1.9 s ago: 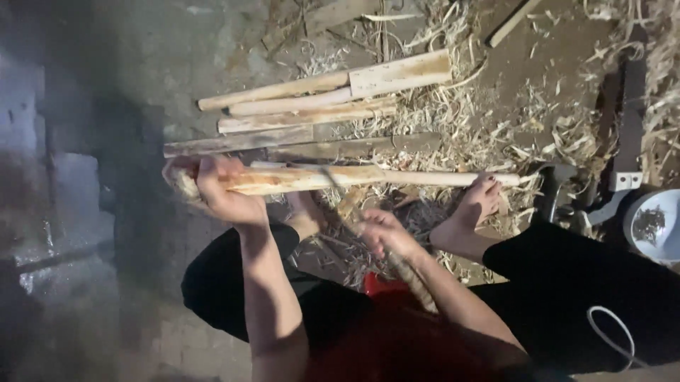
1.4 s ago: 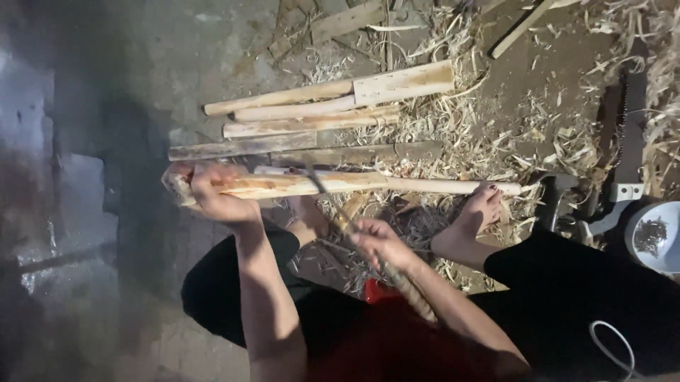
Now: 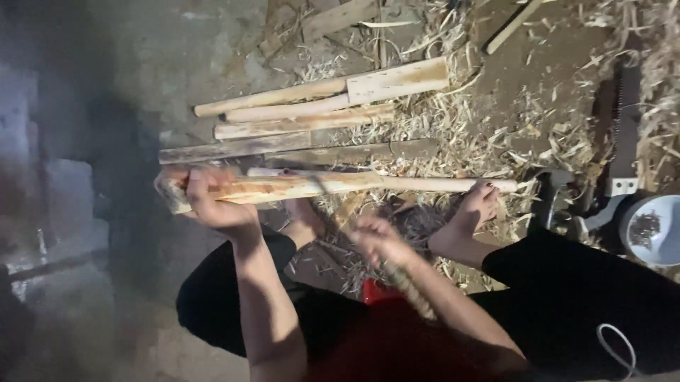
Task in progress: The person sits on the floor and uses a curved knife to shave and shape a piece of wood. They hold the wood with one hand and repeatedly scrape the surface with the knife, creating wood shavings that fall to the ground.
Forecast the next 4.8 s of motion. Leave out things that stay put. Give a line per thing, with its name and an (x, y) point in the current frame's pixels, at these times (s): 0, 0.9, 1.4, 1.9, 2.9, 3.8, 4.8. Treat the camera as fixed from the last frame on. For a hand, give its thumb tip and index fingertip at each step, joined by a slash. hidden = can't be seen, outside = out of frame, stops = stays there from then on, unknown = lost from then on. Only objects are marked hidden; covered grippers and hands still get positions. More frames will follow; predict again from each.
thick peeled wooden stick: (268, 189) (266, 195) (265, 196) (264, 192) (264, 189) (267, 179) (281, 163)
curved knife with wooden handle: (359, 232) (359, 223) (349, 233) (358, 232) (347, 227) (369, 211) (374, 206)
left hand: (193, 173)/(180, 175) (188, 181)/(198, 197) (179, 182)/(200, 203) (185, 178)/(196, 194) (193, 180)/(197, 190) (208, 148)/(205, 171) (227, 134)/(230, 139)
right hand: (355, 235)/(360, 230) (355, 228)/(361, 228) (347, 237)/(355, 237) (356, 228)/(361, 224) (353, 238)/(357, 232) (368, 226)/(376, 227) (374, 223)/(379, 217)

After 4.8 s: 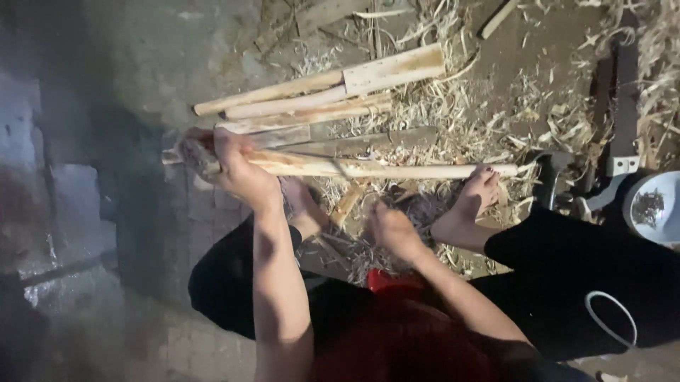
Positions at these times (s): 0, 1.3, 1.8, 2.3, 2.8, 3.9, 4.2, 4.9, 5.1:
thick peeled wooden stick: (276, 162) (277, 164) (276, 151) (277, 161) (275, 164) (275, 164) (278, 164) (289, 167) (289, 173)
curved knife with wooden handle: (370, 205) (373, 202) (363, 199) (385, 193) (383, 196) (365, 189) (361, 196) (358, 198) (369, 196)
left hand: (222, 137)/(225, 141) (217, 118)/(222, 135) (221, 119)/(220, 122) (228, 129)/(222, 126) (225, 132)/(210, 130) (224, 129)/(220, 149) (236, 136)/(242, 159) (239, 142)/(259, 165) (237, 146)/(251, 177)
right hand: (371, 221)/(376, 216) (376, 214)/(379, 215) (370, 218)/(375, 217) (386, 211)/(389, 207) (386, 213)/(391, 215) (367, 211)/(371, 210) (366, 213)/(370, 213) (366, 221)/(369, 221) (372, 216)/(375, 215)

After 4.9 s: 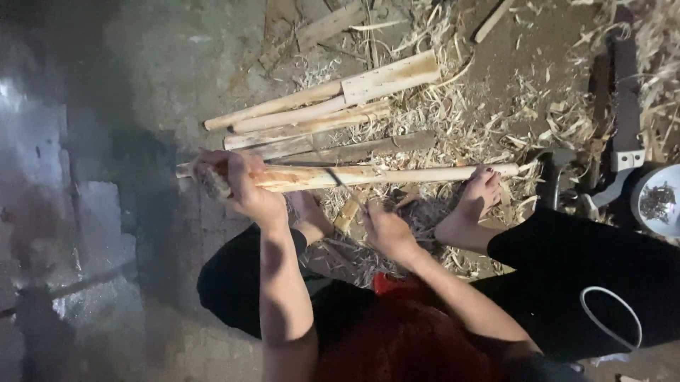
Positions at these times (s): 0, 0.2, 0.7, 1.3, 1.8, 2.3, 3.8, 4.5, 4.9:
thick peeled wooden stick: (285, 178) (283, 185) (279, 180) (282, 188) (275, 181) (271, 181) stops
curved knife with wooden handle: (361, 204) (373, 201) (356, 205) (364, 207) (356, 208) (375, 195) (364, 205) (360, 209) (364, 204)
left hand: (235, 157)/(256, 178) (232, 161)/(247, 190) (222, 158)/(236, 192) (225, 164)/(234, 190) (215, 162)/(230, 187) (207, 161)/(225, 184) (214, 158)/(220, 186) (218, 160)/(230, 187) (223, 162)/(230, 187)
right hand: (370, 226)/(373, 226) (376, 221)/(379, 220) (370, 224)/(370, 216) (371, 226)/(373, 220) (367, 226)/(370, 224) (382, 214)/(384, 208) (371, 223)/(375, 219) (371, 232)/(375, 228) (373, 226)/(376, 221)

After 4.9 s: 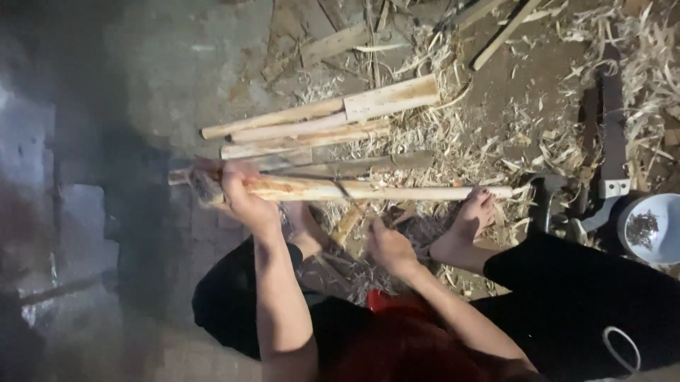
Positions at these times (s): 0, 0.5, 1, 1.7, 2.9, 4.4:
thick peeled wooden stick: (280, 188) (280, 186) (278, 188) (284, 193) (287, 195) (334, 219)
curved knife with wooden handle: (364, 215) (358, 217) (359, 214) (385, 210) (381, 205) (415, 200)
left hand: (238, 167)/(243, 192) (231, 166)/(230, 181) (225, 160)/(227, 180) (234, 170)/(227, 185) (243, 168)/(228, 177) (316, 201)/(300, 205)
right hand: (372, 238)/(375, 233) (369, 238)/(370, 235) (368, 236)/(371, 232) (384, 234)/(388, 233) (385, 225)/(388, 222) (412, 213)/(419, 215)

